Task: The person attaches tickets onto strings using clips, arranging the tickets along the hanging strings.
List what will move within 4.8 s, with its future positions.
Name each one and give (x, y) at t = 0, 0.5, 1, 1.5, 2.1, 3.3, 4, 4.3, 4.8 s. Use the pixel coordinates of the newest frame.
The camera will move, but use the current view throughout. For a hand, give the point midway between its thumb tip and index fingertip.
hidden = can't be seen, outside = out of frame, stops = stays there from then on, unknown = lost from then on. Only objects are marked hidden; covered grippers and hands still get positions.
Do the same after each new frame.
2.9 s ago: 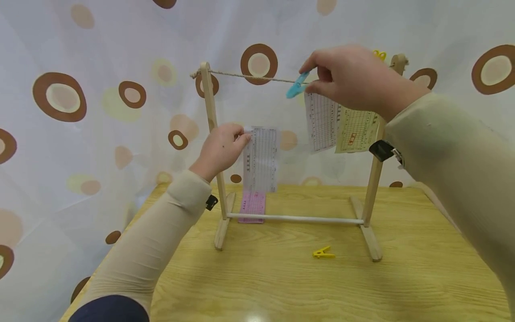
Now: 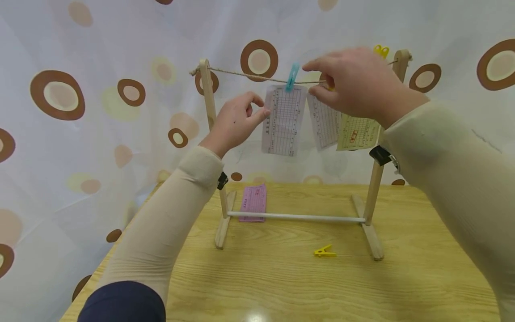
pink ticket: (253, 203) (253, 203) (253, 203) (253, 203) (253, 203) (256, 216) (255, 220) (258, 220) (271, 241)
left hand: (272, 112) (268, 136) (271, 165) (272, 182) (269, 197) (268, 206) (264, 222) (264, 229) (275, 248)
right hand: (311, 84) (321, 109) (323, 176) (329, 215) (332, 236) (330, 246) stops

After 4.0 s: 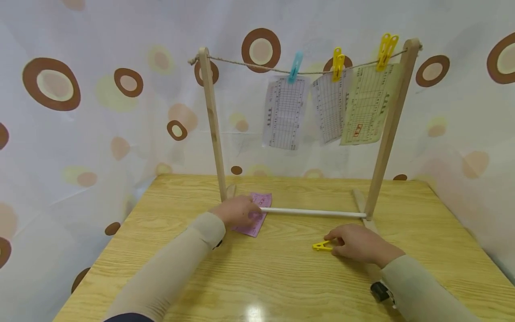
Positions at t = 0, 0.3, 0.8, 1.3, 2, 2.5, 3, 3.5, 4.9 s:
pink ticket: (255, 216) (258, 215) (272, 237) (281, 253) (279, 255) (279, 254) (277, 252) (280, 250) (264, 210)
yellow clip: (323, 246) (323, 246) (325, 246) (331, 235) (332, 228) (329, 229) (328, 225) (326, 217) (311, 173)
left hand: (264, 217) (264, 224) (275, 244) (286, 261) (279, 232) (277, 230) (275, 228) (277, 221) (259, 192)
right hand: (330, 243) (331, 242) (331, 242) (334, 231) (335, 226) (332, 226) (332, 224) (330, 215) (317, 172)

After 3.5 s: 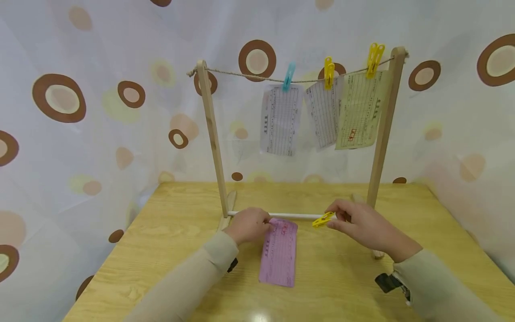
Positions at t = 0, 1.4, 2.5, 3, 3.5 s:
pink ticket: (278, 253) (263, 213) (239, 165) (232, 132) hidden
yellow clip: (323, 220) (307, 176) (282, 129) (264, 97) hidden
left hand: (277, 225) (258, 197) (232, 149) (226, 114) unknown
right hand: (328, 218) (313, 176) (291, 130) (275, 96) unknown

